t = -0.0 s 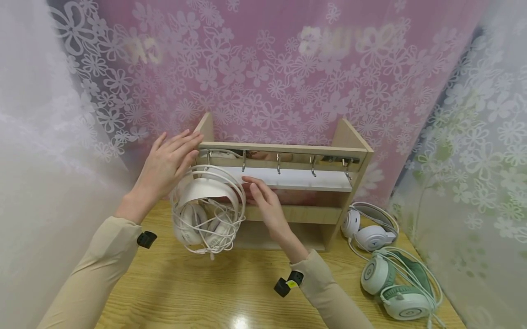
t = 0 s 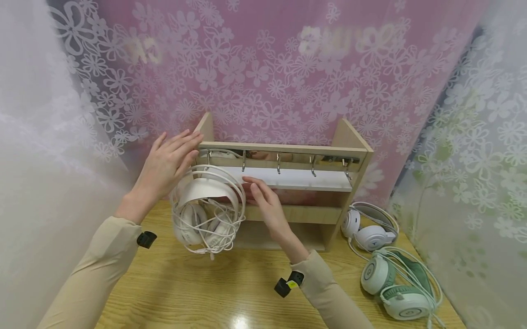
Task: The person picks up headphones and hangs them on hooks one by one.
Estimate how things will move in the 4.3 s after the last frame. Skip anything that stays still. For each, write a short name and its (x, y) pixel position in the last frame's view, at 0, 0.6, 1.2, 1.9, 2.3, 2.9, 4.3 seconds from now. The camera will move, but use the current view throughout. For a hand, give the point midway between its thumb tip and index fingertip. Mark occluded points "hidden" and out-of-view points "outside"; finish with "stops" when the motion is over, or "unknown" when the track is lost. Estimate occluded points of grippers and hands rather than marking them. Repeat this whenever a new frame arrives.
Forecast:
right hand: (253, 181) (261, 185) (273, 190) (290, 195) (301, 197) (316, 201) (356, 207)

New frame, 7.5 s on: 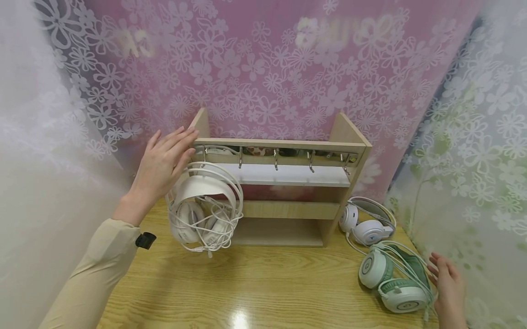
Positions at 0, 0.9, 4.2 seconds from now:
right hand: (439, 250) (437, 258) (439, 270)

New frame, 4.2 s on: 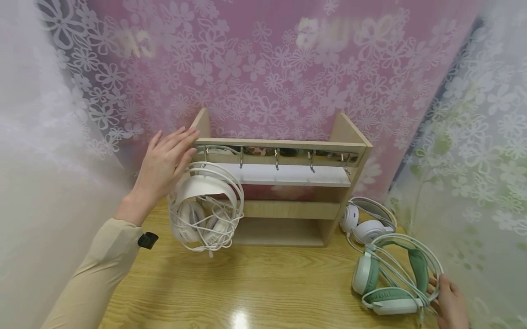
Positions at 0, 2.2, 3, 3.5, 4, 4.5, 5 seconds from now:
green and white headphones: (396, 276) (389, 274) (392, 270) (389, 263) (386, 259) (382, 258) (377, 256)
right hand: (440, 270) (429, 258) (433, 252) (432, 244) (429, 241) (425, 239) (420, 236)

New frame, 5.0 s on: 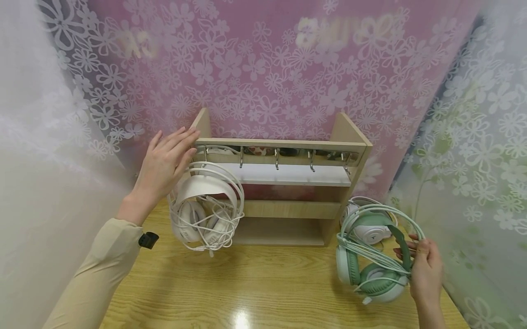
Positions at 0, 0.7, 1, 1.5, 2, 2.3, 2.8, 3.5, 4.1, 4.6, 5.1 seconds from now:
green and white headphones: (378, 255) (366, 252) (362, 249) (353, 248) (346, 246) (342, 246) (336, 244) (329, 241) (322, 239) (316, 238) (310, 237)
right hand: (421, 235) (407, 232) (403, 229) (394, 225) (387, 223) (383, 221) (376, 220) (367, 216) (360, 213) (354, 211) (348, 210)

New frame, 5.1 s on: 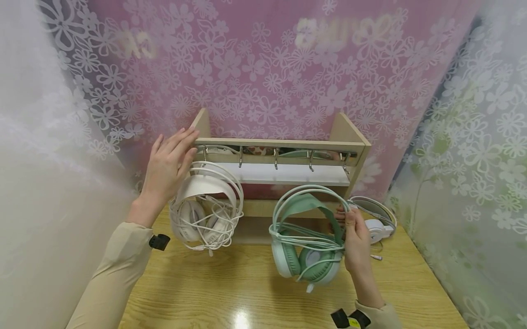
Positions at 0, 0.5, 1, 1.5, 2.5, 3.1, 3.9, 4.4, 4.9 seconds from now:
green and white headphones: (309, 237) (303, 236) (298, 237) (294, 232) (284, 222) (279, 217) (280, 215) (280, 215) (280, 211)
right hand: (347, 209) (342, 208) (337, 208) (335, 204) (325, 192) (320, 188) stops

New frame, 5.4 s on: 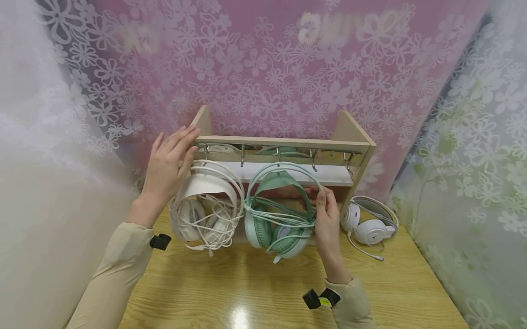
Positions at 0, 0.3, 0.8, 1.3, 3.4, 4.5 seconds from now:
right hand: (321, 189) (320, 189) (320, 187) (325, 187) (339, 195) (358, 200)

